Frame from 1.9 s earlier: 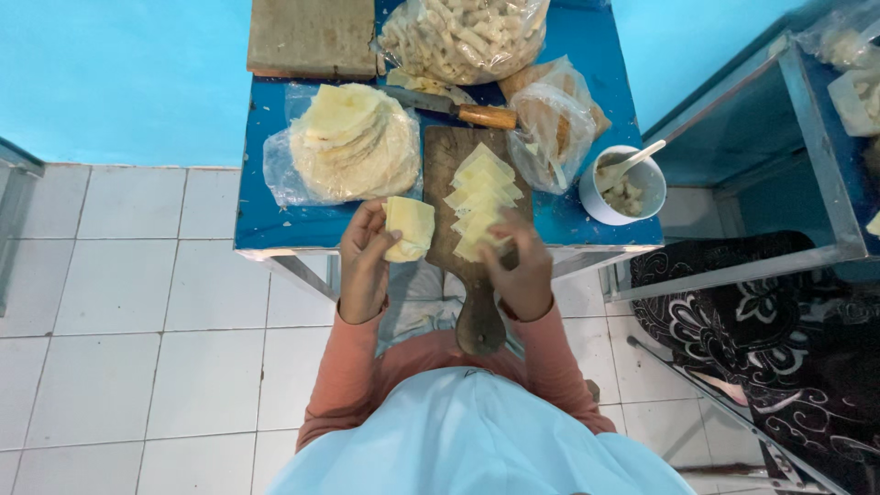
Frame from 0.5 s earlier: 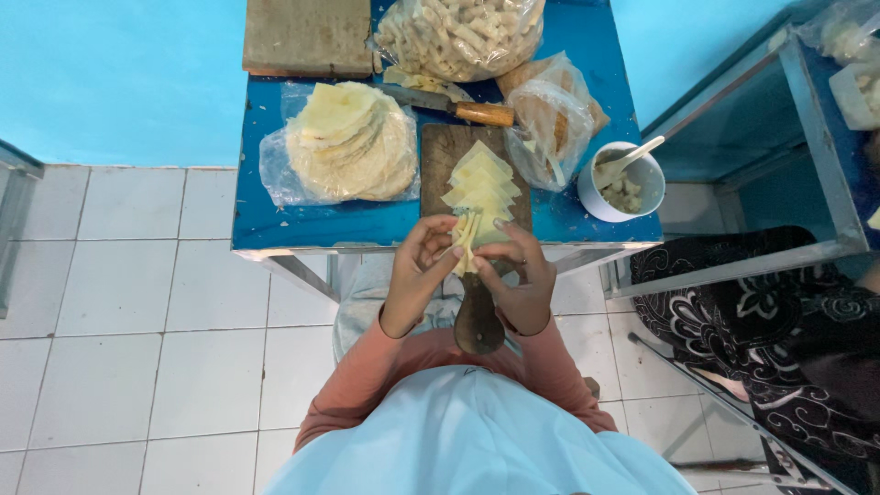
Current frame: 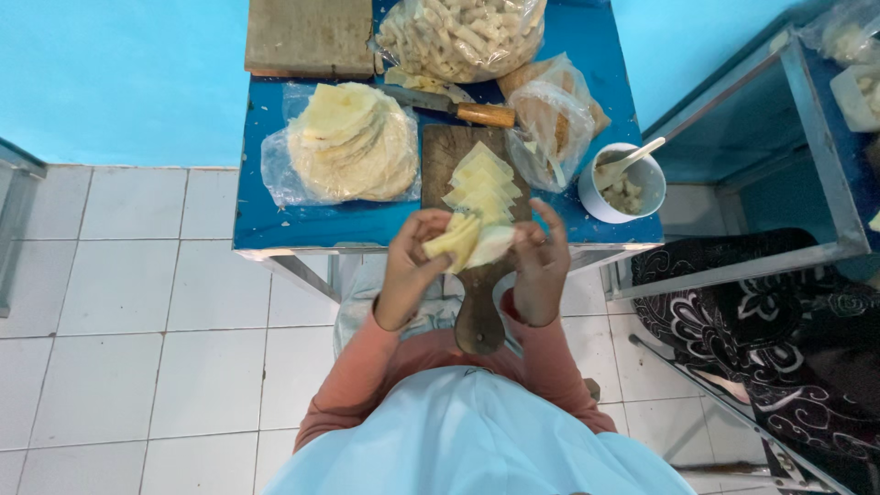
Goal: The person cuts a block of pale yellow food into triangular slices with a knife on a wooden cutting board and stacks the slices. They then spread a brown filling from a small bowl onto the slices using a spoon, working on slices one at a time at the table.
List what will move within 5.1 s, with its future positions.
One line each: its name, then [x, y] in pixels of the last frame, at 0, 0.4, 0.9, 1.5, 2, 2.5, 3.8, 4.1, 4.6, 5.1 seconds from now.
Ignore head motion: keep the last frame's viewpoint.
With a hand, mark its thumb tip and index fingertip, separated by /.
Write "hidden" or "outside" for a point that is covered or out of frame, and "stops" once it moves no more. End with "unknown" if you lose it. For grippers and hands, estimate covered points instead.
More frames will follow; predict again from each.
small stack of triangular yellow wrappers: [452, 241] [371, 114] [325, 105] stops
single triangular yellow wrapper: [492, 245] [534, 236] [525, 238] [479, 244] [488, 245] [483, 250] [488, 252] [488, 252] hidden hidden
light blue bowl of paste with spoon: [623, 184] [623, 184] [623, 184] [623, 184] [623, 184] [623, 184] [620, 184] [572, 199] [478, 223] [477, 236]
left hand: [453, 258]/[448, 214] [364, 131]/[334, 89] [370, 153]/[342, 117] [469, 249]/[468, 207] [466, 250]/[473, 213] [454, 227]/[447, 222] [462, 224]/[452, 222] [482, 246]/[474, 201] [460, 266]/[438, 212] [464, 295]/[437, 222]
right hand: [518, 235]/[536, 203] [565, 227]/[576, 201] [543, 233]/[565, 207] [494, 253]/[522, 210] [499, 257]/[520, 216] [506, 236]/[520, 206] [593, 223]/[615, 209] [563, 243]/[560, 243] [510, 284]/[523, 248] [494, 311]/[471, 255]

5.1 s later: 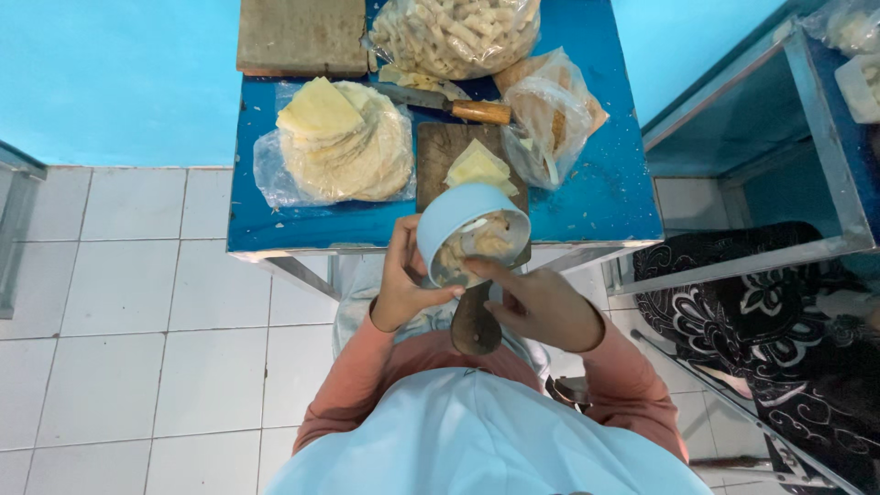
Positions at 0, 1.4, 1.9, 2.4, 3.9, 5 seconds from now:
light blue bowl of paste with spoon: [473, 235] [466, 238] [468, 241] [466, 240] [459, 228] [602, 191]
left hand: [462, 294]/[434, 221] [457, 297]/[421, 222] [458, 300]/[422, 225] [459, 301]/[422, 226] [455, 290]/[415, 219] [602, 383]/[618, 372]
right hand: [493, 310]/[468, 254] [497, 314]/[474, 251] [497, 300]/[476, 251] [486, 319]/[470, 251] [500, 324]/[487, 271] [750, 125]/[765, 72]

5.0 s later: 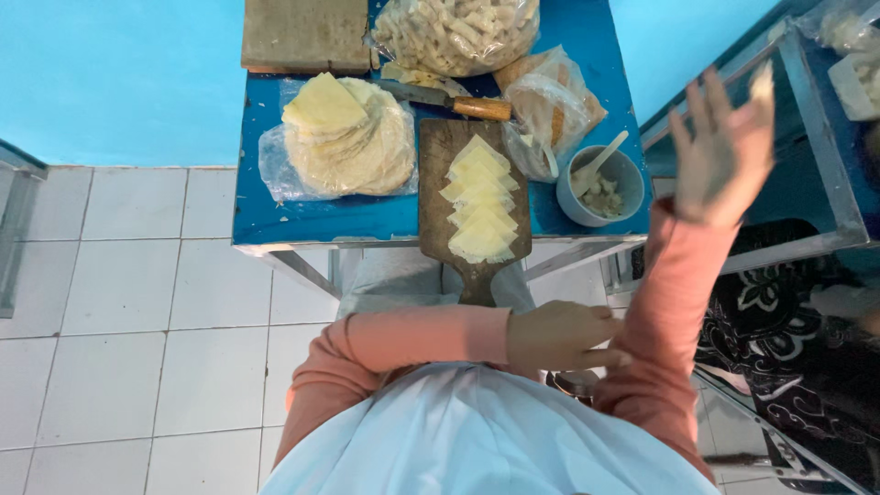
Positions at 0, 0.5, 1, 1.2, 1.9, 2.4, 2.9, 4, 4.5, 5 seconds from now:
left hand: [601, 376]/[617, 366] [673, 344]/[674, 324] [570, 391]/[570, 378] [484, 292]/[485, 270] [470, 279]/[476, 259] [469, 280]/[476, 260] [470, 282]/[476, 261] [485, 260]/[470, 220] stops

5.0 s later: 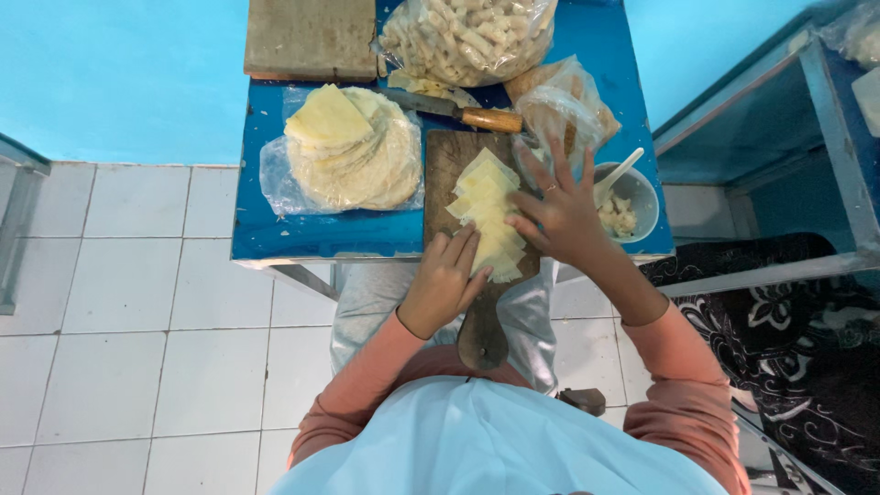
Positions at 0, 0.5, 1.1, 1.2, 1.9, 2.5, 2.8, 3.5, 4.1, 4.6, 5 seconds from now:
right hand: [507, 223]/[514, 203] [506, 223]/[509, 201] [511, 205]/[507, 196] [516, 201]/[507, 185] [524, 170]/[506, 164] [508, 176]/[501, 156] [501, 180]/[497, 155] [498, 189]/[495, 160] [592, 242]/[615, 214] [615, 244]/[628, 240] [609, 236]/[646, 209]

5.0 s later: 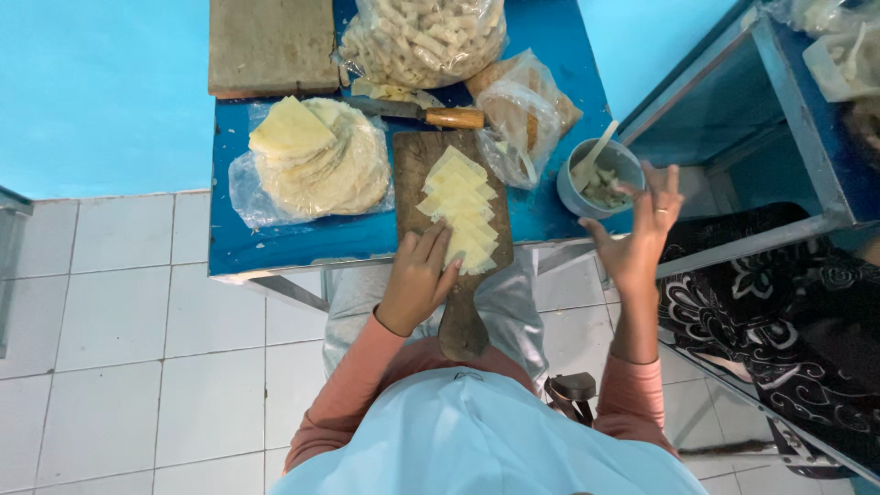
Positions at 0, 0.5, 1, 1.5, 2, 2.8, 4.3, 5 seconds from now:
clear plastic bag of brown filling: [523, 115] [523, 115] [523, 115] [523, 115] [523, 115] [523, 115] [545, 109] [532, 112]
small pale plastic spoon: [524, 159] [528, 158] [526, 150] [527, 152] [546, 162] [552, 146] [560, 131] hidden
left hand: [458, 262]/[448, 227] [455, 267]/[444, 231] [456, 273]/[447, 241] [452, 276]/[443, 244] [452, 277]/[442, 248] [448, 278]/[437, 249] [511, 75]/[509, 71] [506, 163]/[528, 135]
right hand: [585, 222]/[617, 192] [533, 171]/[548, 126] [538, 140]/[550, 96] [559, 167]/[566, 134] [585, 157]/[604, 129] [591, 150]/[609, 116] [596, 77]/[593, 2] [542, 164]/[545, 126]

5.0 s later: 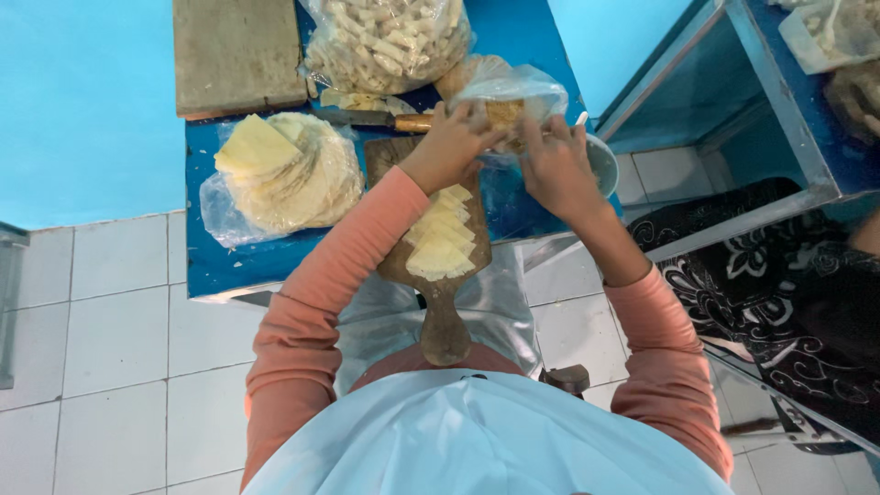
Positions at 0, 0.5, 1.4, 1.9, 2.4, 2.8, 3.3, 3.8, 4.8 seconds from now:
small pale plastic spoon: hidden hidden [508, 133] [524, 140] [516, 156] [525, 154] [512, 156] [528, 154] [460, 258]
left hand: [485, 161]/[505, 131] [478, 179]/[487, 163] [428, 284]/[432, 265] [426, 286]/[428, 269] [429, 286]/[430, 271] [416, 278]/[410, 259] [428, 280]/[411, 259] [430, 282]/[411, 260] [425, 268]/[426, 255]
right hand: [522, 160]/[521, 122] [528, 133]/[524, 107] [525, 145]/[521, 117] [537, 144]/[542, 124] [538, 159]/[556, 145] [555, 159]/[579, 145] [531, 158]/[548, 140] [558, 160]/[581, 145] [504, 279]/[506, 277]

